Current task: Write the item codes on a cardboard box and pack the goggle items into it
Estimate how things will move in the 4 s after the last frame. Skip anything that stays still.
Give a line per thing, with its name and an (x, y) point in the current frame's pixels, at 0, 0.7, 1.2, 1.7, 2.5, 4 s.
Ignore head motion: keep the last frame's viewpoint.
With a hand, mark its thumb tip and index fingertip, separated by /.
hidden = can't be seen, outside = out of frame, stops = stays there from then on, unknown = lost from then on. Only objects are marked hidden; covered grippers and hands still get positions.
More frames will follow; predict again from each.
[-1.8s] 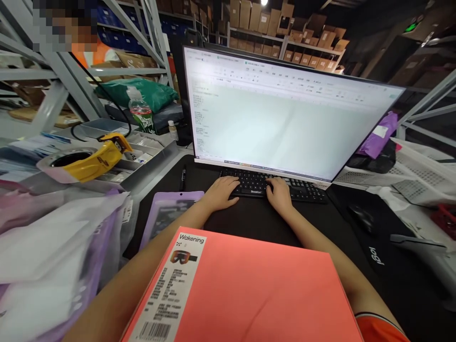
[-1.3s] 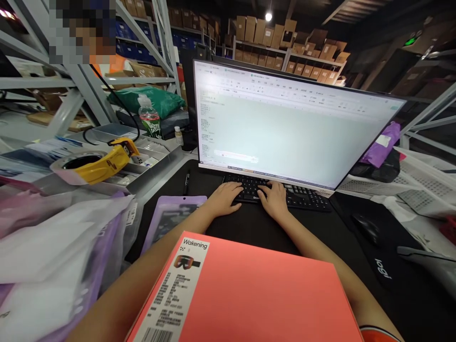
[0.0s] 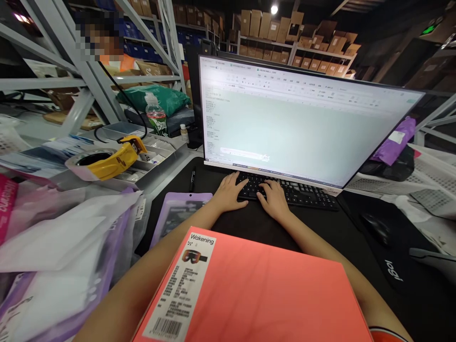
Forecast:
left hand: (246, 201)/(247, 179) (248, 202)/(249, 183) (247, 201)/(252, 188) (246, 201)/(251, 188) (246, 200)/(251, 188) (244, 200)/(245, 183)

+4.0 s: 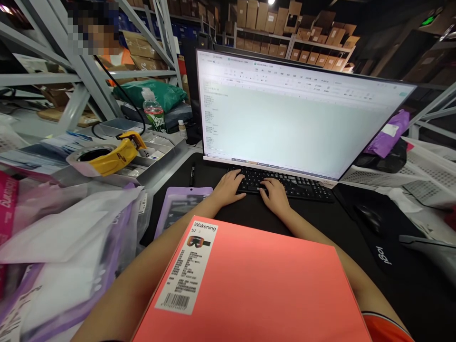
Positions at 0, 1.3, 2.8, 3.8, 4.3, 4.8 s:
left hand: (243, 194)/(243, 177) (244, 195)/(251, 182) stops
right hand: (261, 188)/(260, 184) (260, 190)/(257, 185) (269, 187)/(266, 177) (266, 186)/(265, 181) stops

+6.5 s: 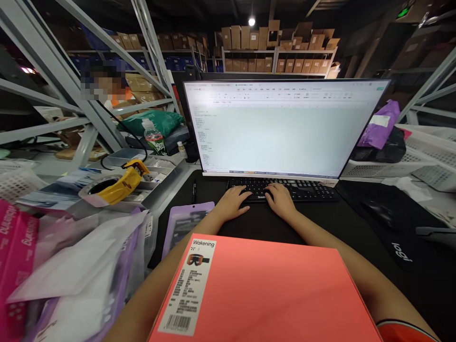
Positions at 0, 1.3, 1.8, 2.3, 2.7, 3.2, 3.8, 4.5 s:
right hand: (267, 193)/(265, 189) (278, 187)/(283, 182) stops

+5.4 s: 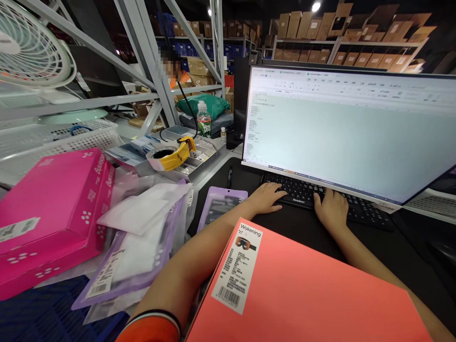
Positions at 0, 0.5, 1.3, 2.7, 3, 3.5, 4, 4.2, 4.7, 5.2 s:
black computer mouse: (446, 256) (446, 256) (446, 256) hidden hidden hidden hidden hidden hidden (424, 243)
right hand: (316, 194)/(326, 190) (316, 193)/(326, 190) (316, 194)/(326, 190) (374, 213)/(364, 212) (379, 216)/(367, 213) (368, 202)/(363, 203) unknown

